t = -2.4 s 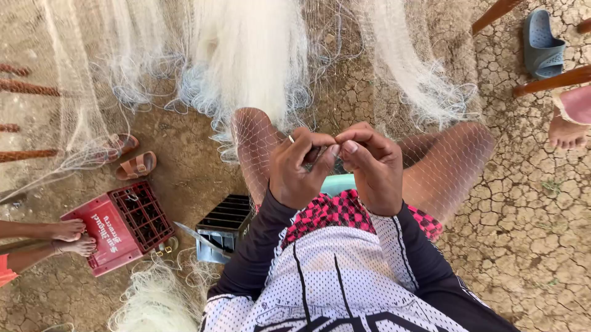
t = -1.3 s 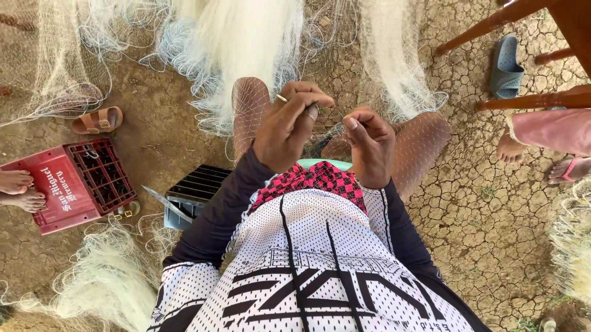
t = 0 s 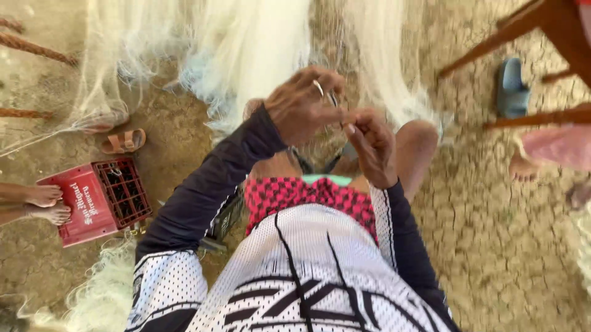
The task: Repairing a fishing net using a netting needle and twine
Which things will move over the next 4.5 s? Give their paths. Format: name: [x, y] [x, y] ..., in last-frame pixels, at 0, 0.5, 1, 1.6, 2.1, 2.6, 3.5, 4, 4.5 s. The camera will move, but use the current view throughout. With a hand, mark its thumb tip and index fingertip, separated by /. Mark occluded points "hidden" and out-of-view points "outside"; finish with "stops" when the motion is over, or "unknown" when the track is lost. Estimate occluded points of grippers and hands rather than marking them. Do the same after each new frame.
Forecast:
thin dark netting needle: [333, 100] [344, 121] [361, 211] [350, 213] [325, 113] [338, 111] hidden hidden hidden
white fine-mesh fishing net: [337, 92] [350, 75] [343, 99] [329, 104] [340, 98] [355, 101] [326, 102] [328, 101] [332, 104]
left hand: [341, 106]/[343, 113] [350, 121]/[354, 122] [362, 213]/[372, 211] [360, 223]/[371, 222] [320, 121]/[329, 112] [341, 118]/[343, 119] [345, 202]/[349, 197] [358, 215]/[359, 213] [364, 217]/[371, 215]
right hand: [348, 122]/[346, 123] [349, 118]/[345, 120] [335, 125]/[332, 127] [329, 137]/[327, 139] [343, 133]/[339, 135] [350, 135]/[345, 135] [329, 128]/[326, 128] [339, 132]/[329, 132] [333, 143]/[335, 139]

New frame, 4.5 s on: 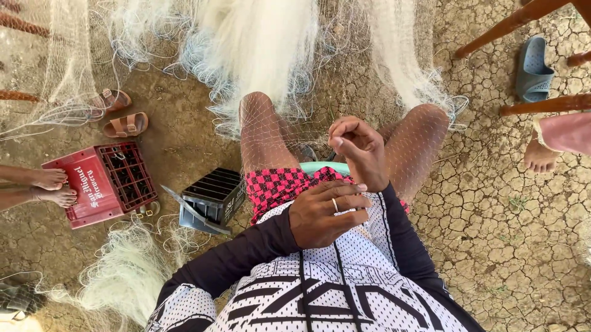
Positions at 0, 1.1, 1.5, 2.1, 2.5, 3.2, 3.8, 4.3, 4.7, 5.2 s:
thin dark netting needle: hidden [323, 132] [318, 128] [323, 133] [320, 133] [285, 158] [335, 99] hidden hidden hidden
white fine-mesh fishing net: [332, 97] [340, 100] [342, 100] [344, 99] [347, 96] [341, 102] [350, 93] [354, 83] [341, 92] [358, 89]
left hand: [362, 219]/[370, 217] [314, 137]/[325, 126] [309, 132]/[316, 126] [315, 134]/[324, 127] [331, 137]/[337, 135] [263, 154]/[288, 149] [318, 99]/[327, 96] [367, 123]/[357, 130] [290, 91]/[306, 71] [337, 109]/[353, 101]
right hand: [333, 139]/[336, 134] [349, 129]/[339, 135] [349, 131]/[339, 136] [348, 131]/[338, 135] [344, 133]/[334, 136] [334, 139]/[329, 136] [331, 139]/[334, 124] [330, 138]/[332, 138] [326, 132]/[324, 124] [329, 131]/[325, 120]

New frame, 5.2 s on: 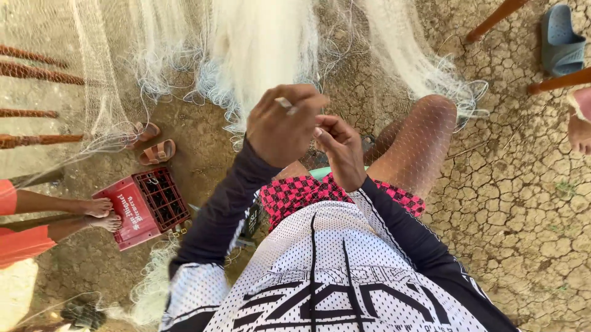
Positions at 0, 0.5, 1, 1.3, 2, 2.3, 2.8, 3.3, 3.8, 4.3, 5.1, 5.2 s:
thin dark netting needle: hidden hidden hidden hidden [371, 179] [372, 179] [291, 152] [304, 132] [318, 109] [319, 114] hidden hidden
white fine-mesh fishing net: [337, 88] [357, 94] [375, 101] [374, 97] [357, 86] [331, 91] [316, 94] [324, 85] [329, 84] [335, 80] [319, 91] [317, 95]
left hand: [312, 107]/[326, 98] [317, 117]/[309, 95] [321, 122]/[311, 112] [310, 115]/[310, 116] [380, 180]/[385, 176] [371, 196]/[381, 190] [290, 159]/[298, 147] [282, 120]/[300, 112] [313, 111]/[319, 108] [351, 123]/[328, 129] [386, 180]/[386, 185] [381, 183]/[381, 186]
right hand: [315, 131]/[311, 121] [308, 135]/[308, 133] [308, 135]/[304, 127] [301, 134]/[297, 128] [325, 123]/[320, 107] [353, 118]/[321, 112] [338, 112]/[332, 109] [338, 111]/[331, 110] [338, 111]/[330, 114] [344, 111]/[331, 109] [349, 121]/[343, 117] [350, 121]/[343, 119]

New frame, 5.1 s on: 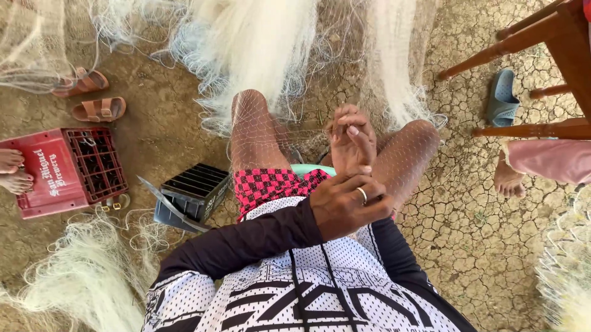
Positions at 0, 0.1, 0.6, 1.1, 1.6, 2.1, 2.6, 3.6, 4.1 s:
white fine-mesh fishing net: [328, 92] [325, 96] [314, 99] [316, 99] [317, 99] [318, 97] [320, 95] [342, 82] [352, 72]
left hand: [388, 197]/[386, 201] [381, 199]/[380, 201] [364, 196]/[366, 202] [377, 201]/[380, 205] [378, 201]/[379, 205] [375, 202]/[377, 205] [385, 185]/[385, 192] [353, 112]/[356, 97] [348, 101]/[365, 98]
right hand: [351, 130]/[345, 125] [351, 130]/[344, 126] [355, 128]/[348, 130] [366, 123]/[359, 116] [369, 125]/[366, 120] [367, 123]/[363, 119] [373, 116]/[370, 108] [369, 110]/[356, 109] [360, 108]/[349, 111]

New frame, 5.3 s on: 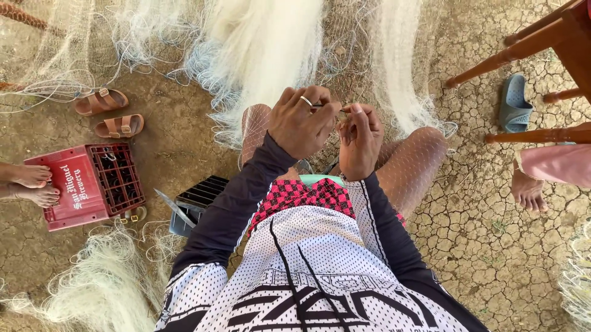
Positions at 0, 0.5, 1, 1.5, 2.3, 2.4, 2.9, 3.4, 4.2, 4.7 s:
white fine-mesh fishing net: [342, 88] [345, 88] [350, 86] [342, 94] [330, 101] [331, 101] [314, 98] [310, 106] [311, 111] [310, 112]
left hand: [334, 109]/[332, 115] [330, 108]/[337, 108] [344, 115]/[360, 104] [323, 151]/[329, 148] [340, 202]/[344, 200] [345, 198]/[349, 196] [345, 186]/[345, 186] [340, 185]/[346, 186] [315, 196]/[318, 187] [330, 199]/[320, 167]
right hand: [357, 107]/[345, 109] [355, 107]/[343, 111] [356, 112]/[344, 113] [351, 115]/[341, 117] [362, 127]/[351, 114] [361, 126]/[347, 109] [350, 116]/[331, 95] [372, 107]/[340, 85] [380, 109]/[344, 102] [376, 110]/[337, 95]

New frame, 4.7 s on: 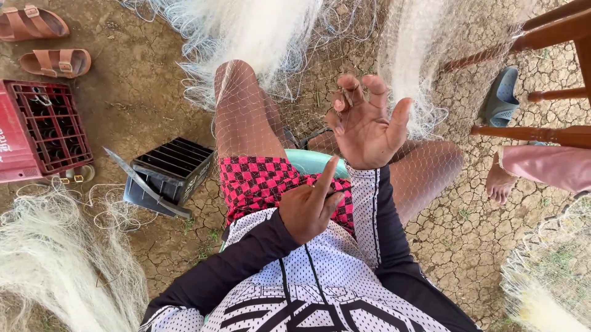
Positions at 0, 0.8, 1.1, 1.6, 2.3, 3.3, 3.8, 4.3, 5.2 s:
thin dark netting needle: hidden hidden hidden [402, 214] hidden [426, 251] [368, 68] [381, 63] [390, 213]
white fine-mesh fishing net: [332, 92] [338, 91] [345, 93] [341, 87] [340, 91] [343, 89] [373, 76] [399, 75] [339, 87]
left hand: [341, 193]/[336, 158] [339, 194]/[340, 159] [361, 190]/[371, 180] [396, 214]/[395, 216] [395, 258]/[406, 257] [422, 259]/[435, 252] [359, 65]/[367, 65] [394, 75]/[400, 74] [399, 219]/[398, 226]
right hand: [408, 103]/[371, 78] [416, 104]/[376, 75] [407, 108]/[384, 80] [359, 107]/[378, 83] [357, 105]/[380, 84] [380, 93]/[387, 76] [378, 93]/[382, 74] [377, 88]/[391, 68] [385, 99]/[379, 79]

